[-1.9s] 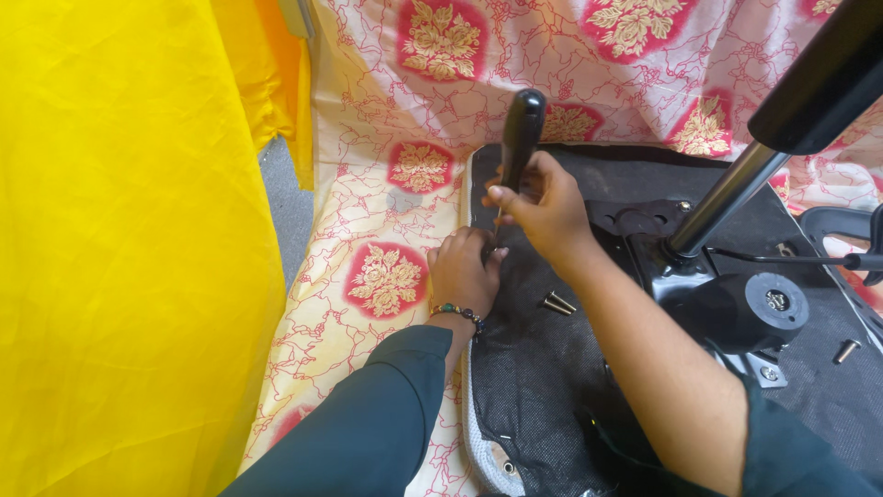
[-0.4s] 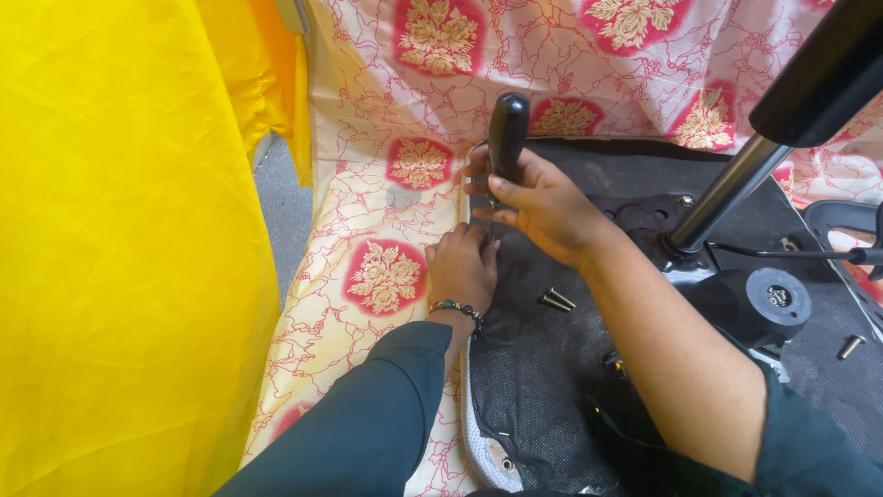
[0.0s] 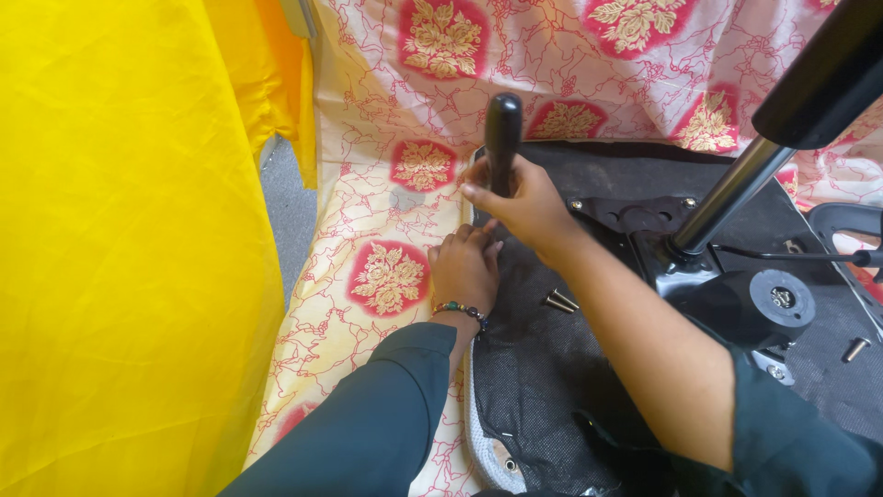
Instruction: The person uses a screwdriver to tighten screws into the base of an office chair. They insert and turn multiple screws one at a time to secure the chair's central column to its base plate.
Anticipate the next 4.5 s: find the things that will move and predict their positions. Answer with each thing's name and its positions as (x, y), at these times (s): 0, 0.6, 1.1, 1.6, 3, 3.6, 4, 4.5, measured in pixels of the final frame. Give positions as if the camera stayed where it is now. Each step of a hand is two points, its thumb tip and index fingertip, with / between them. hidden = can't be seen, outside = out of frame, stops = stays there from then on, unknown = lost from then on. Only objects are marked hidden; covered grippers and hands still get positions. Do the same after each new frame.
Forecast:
black-handled screwdriver: (499, 159) (487, 168) (526, 167) (514, 162) (513, 156) (521, 160) (499, 162) (503, 168)
right hand: (467, 193)/(473, 181) (468, 198)/(470, 188) (489, 196)/(507, 192) (501, 189)/(498, 182) (495, 170)/(486, 166) (487, 185)/(501, 170) (476, 189)/(499, 173) (487, 209)/(478, 188)

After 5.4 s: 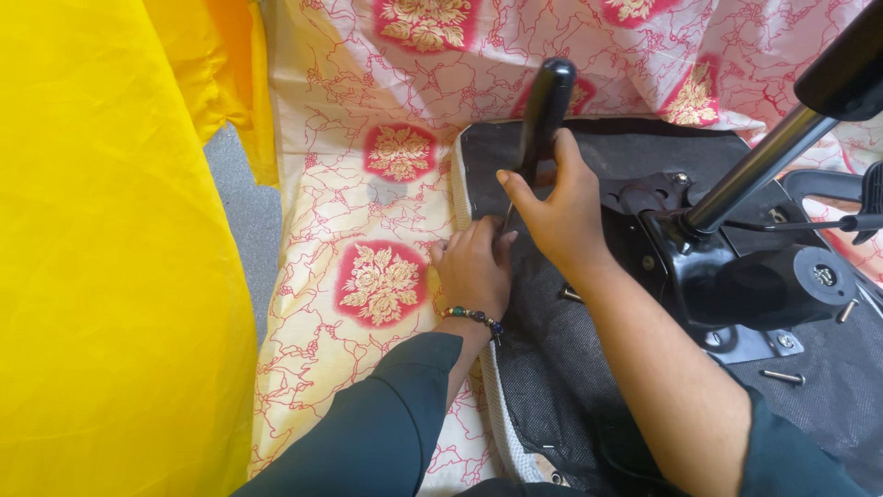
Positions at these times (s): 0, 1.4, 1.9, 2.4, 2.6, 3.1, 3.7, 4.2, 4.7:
black-handled screwdriver: (535, 138) (546, 143) (514, 149) (525, 139) (535, 143) (523, 143) (517, 146) (551, 148) (532, 144)
right hand: (504, 176)/(530, 153) (504, 169)/(524, 168) (499, 200)/(490, 165) (510, 175)/(508, 135) (512, 191)/(500, 167) (508, 173)/(499, 156) (484, 182)/(485, 161) (515, 166)/(532, 163) (498, 183)/(516, 167)

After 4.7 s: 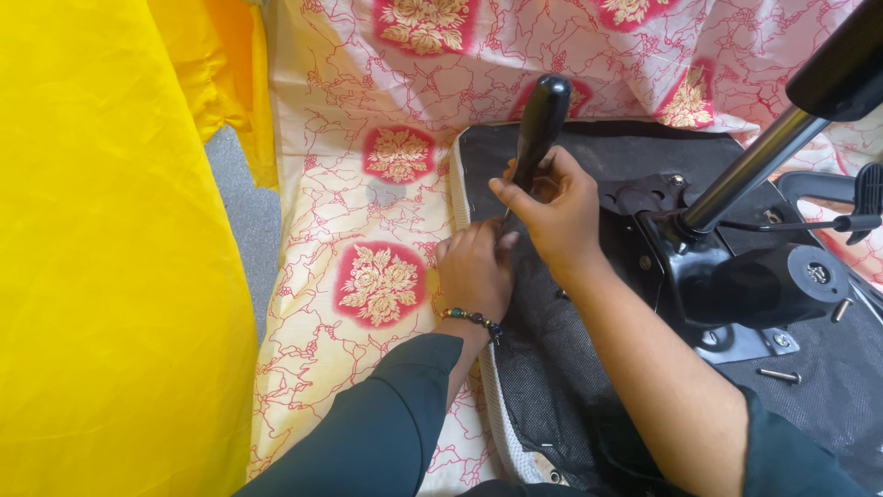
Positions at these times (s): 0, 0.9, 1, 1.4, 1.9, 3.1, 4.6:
black-handled screwdriver: (531, 146) (530, 149) (530, 151) (541, 149) (546, 146) (528, 154) (522, 169)
left hand: (510, 234)/(501, 224) (506, 230)/(504, 228) (505, 230)/(503, 228) (519, 244)/(498, 226) (517, 248)/(480, 214) (509, 239)/(502, 235) (558, 180)/(539, 182)
right hand: (498, 185)/(516, 169) (497, 185)/(512, 144) (512, 184)/(503, 151) (510, 180)/(535, 153) (537, 156)/(534, 119) (514, 182)/(510, 146) (532, 59)/(517, 119)

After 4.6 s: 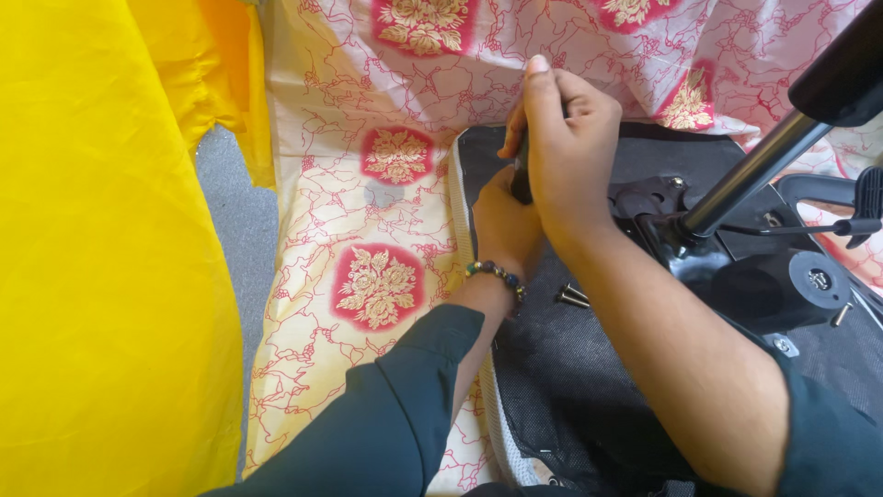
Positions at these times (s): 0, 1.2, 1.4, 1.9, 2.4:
black-handled screwdriver: (523, 173) (543, 171) (551, 163) (526, 166) (534, 158)
left hand: (560, 183)/(540, 185) (582, 202)/(558, 207) (580, 208)/(554, 194) (573, 183)/(549, 143) (564, 189)/(554, 160)
right hand: (533, 62)/(517, 123) (521, 121)/(533, 162) (514, 102)/(566, 158) (520, 64)/(520, 121) (495, 91)/(526, 143)

